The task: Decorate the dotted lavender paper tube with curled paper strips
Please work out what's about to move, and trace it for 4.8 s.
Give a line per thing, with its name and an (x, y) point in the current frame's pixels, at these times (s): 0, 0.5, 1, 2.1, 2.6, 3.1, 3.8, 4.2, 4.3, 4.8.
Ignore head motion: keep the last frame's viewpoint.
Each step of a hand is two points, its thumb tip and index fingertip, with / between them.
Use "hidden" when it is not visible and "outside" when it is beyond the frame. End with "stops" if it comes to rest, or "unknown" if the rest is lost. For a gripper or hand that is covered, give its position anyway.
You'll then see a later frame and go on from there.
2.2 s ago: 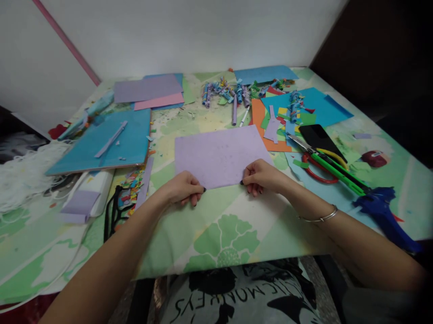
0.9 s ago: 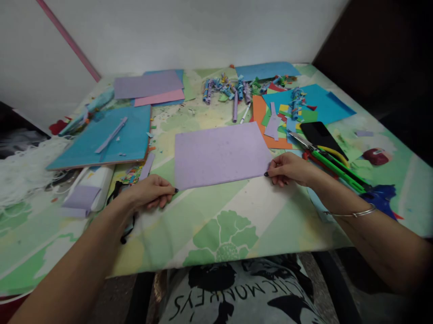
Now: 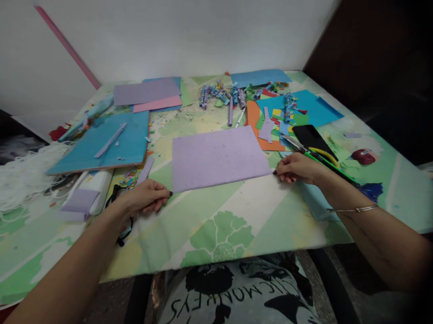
green utility knife: (329, 166) (329, 166) (320, 160) (369, 203) (397, 180) (299, 181) (301, 183) (301, 184) (301, 185) (295, 186)
blue hot glue gun: (371, 192) (371, 192) (371, 192) (376, 196) (384, 186) (384, 190) stops
left hand: (172, 195)/(163, 204) (172, 196)/(162, 205) (174, 194)/(162, 206) (217, 193)/(228, 174) (215, 190)/(227, 175) (235, 185)/(241, 178) (242, 188)/(258, 183) (240, 184)/(258, 183) stops
right hand: (274, 175)/(281, 174) (295, 166)/(297, 167) (322, 168)/(325, 159) (382, 222)/(388, 211) (395, 195)/(412, 198) (320, 193)/(301, 178) (327, 190)/(305, 179) (333, 193)/(303, 181) (334, 194)/(304, 181) (327, 196)/(298, 184)

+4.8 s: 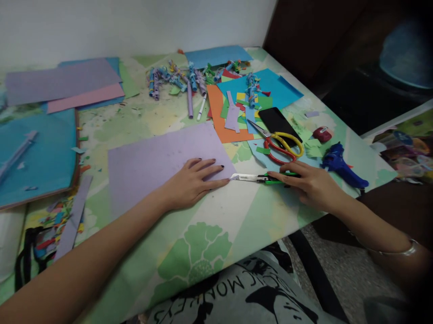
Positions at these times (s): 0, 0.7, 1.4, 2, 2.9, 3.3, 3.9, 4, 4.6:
green utility knife: (266, 178) (259, 183) (261, 183) (255, 185) (249, 184) (254, 176) (251, 175) (251, 175) (243, 179)
left hand: (211, 187)/(230, 181) (211, 187)/(230, 181) (210, 187)/(229, 181) (211, 187)/(230, 181) (171, 206)/(184, 180) (173, 205)/(184, 182) (179, 206)/(200, 194) stops
right hand: (296, 181)/(269, 174) (283, 187)/(260, 179) (285, 186)/(260, 178) (280, 188)/(254, 180) (277, 188)/(250, 180) (279, 179)/(256, 172) (278, 175)/(253, 171) (277, 175)/(252, 171) (272, 181)/(245, 175)

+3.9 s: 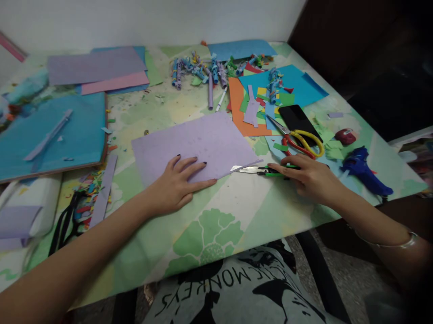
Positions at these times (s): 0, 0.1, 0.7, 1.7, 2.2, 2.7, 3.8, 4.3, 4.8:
green utility knife: (267, 170) (266, 170) (258, 173) (240, 181) (249, 181) (239, 185) (243, 174) (238, 179) (226, 186)
left hand: (195, 191)/(215, 182) (195, 192)/(215, 182) (195, 191)/(215, 182) (195, 192)/(215, 181) (177, 197)/(196, 192) (177, 198)/(196, 192) (174, 198)/(195, 194) (167, 198)/(193, 194) (163, 196)/(193, 193)
right hand: (295, 172)/(269, 166) (294, 173)/(269, 166) (288, 178)/(261, 169) (264, 184)/(239, 176) (279, 186)/(251, 176) (269, 190)/(241, 180) (266, 175)/(243, 170) (264, 180)/(238, 175) (251, 185)/(225, 182)

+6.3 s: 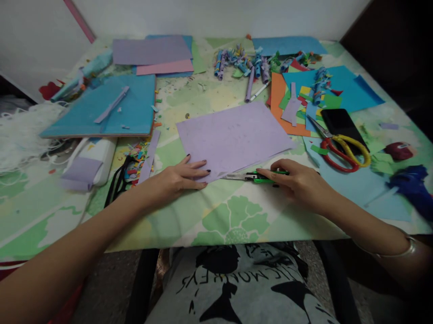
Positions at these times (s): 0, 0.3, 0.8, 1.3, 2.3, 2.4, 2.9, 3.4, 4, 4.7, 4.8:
green utility knife: (257, 177) (258, 178) (256, 179) (256, 178) (246, 181) (249, 180) (245, 181) (247, 181) (241, 183) stops
left hand: (194, 184)/(207, 188) (194, 183)/(207, 188) (194, 184)/(208, 188) (194, 184)/(208, 188) (192, 184)/(209, 186) (191, 183)/(209, 186) (193, 184)/(208, 187) (190, 183)/(210, 186) (198, 183)/(213, 180) stops
right hand: (285, 183)/(259, 172) (289, 184)/(261, 173) (281, 187)/(258, 174) (286, 185)/(257, 173) (274, 184)/(247, 175) (276, 184)/(249, 175) (272, 185)/(245, 176) (273, 185)/(247, 176) (267, 187)/(241, 177) (269, 188)/(245, 178) (263, 190)/(242, 179)

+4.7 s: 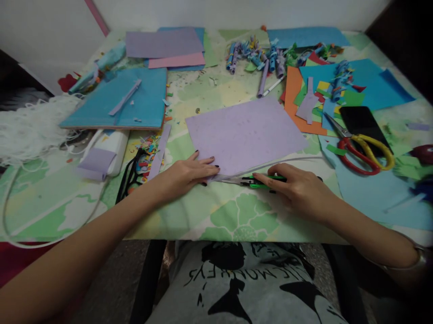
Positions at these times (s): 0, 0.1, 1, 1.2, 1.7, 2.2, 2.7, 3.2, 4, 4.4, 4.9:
green utility knife: (254, 181) (252, 182) (257, 179) (256, 180) (250, 181) (255, 178) (253, 179) (256, 179) (254, 181) (250, 182) (247, 188)
left hand: (208, 179)/(222, 174) (207, 179)/(222, 174) (216, 181)/(236, 162) (205, 177)/(227, 162) (206, 174)/(226, 162) (210, 179)/(228, 158) (211, 174)/(237, 174) (209, 174)/(235, 172) (209, 174)/(235, 173) (210, 175)/(236, 173) (204, 174)/(235, 172)
right hand: (280, 187)/(255, 176) (274, 189)/(252, 177) (284, 185)/(258, 173) (282, 184)/(257, 174) (275, 189)/(252, 176) (282, 185)/(256, 173) (280, 184)/(254, 173) (283, 185)/(257, 174) (282, 185)/(256, 175) (272, 190)/(251, 176) (272, 197)/(248, 182)

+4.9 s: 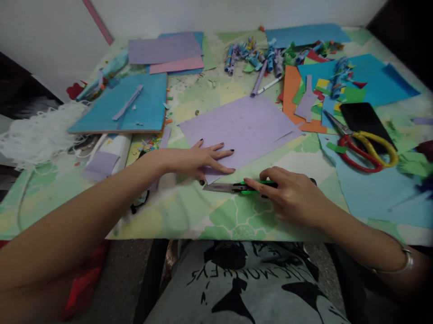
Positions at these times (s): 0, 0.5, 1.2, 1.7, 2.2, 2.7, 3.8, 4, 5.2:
green utility knife: (245, 187) (297, 145) (257, 108) (258, 120) stops
thin lavender paper strip: (260, 154) (260, 154) (241, 142) (250, 136) (247, 176) (228, 193) (239, 210) (240, 210) (250, 210)
thin white pen: (270, 85) (270, 85) (270, 85) (269, 93) (267, 104) (265, 114) (247, 130) (247, 129) (257, 127)
left hand: (204, 174)/(234, 172) (216, 176)/(223, 160) (195, 163)/(198, 167) (205, 135)/(205, 134) (259, 114)/(250, 118) (269, 144)/(266, 124) (282, 141)/(274, 133) (278, 140)/(271, 136) (279, 145)/(279, 142)
right hand: (271, 196)/(246, 182) (307, 165)/(301, 139) (262, 122)/(259, 111) unknown

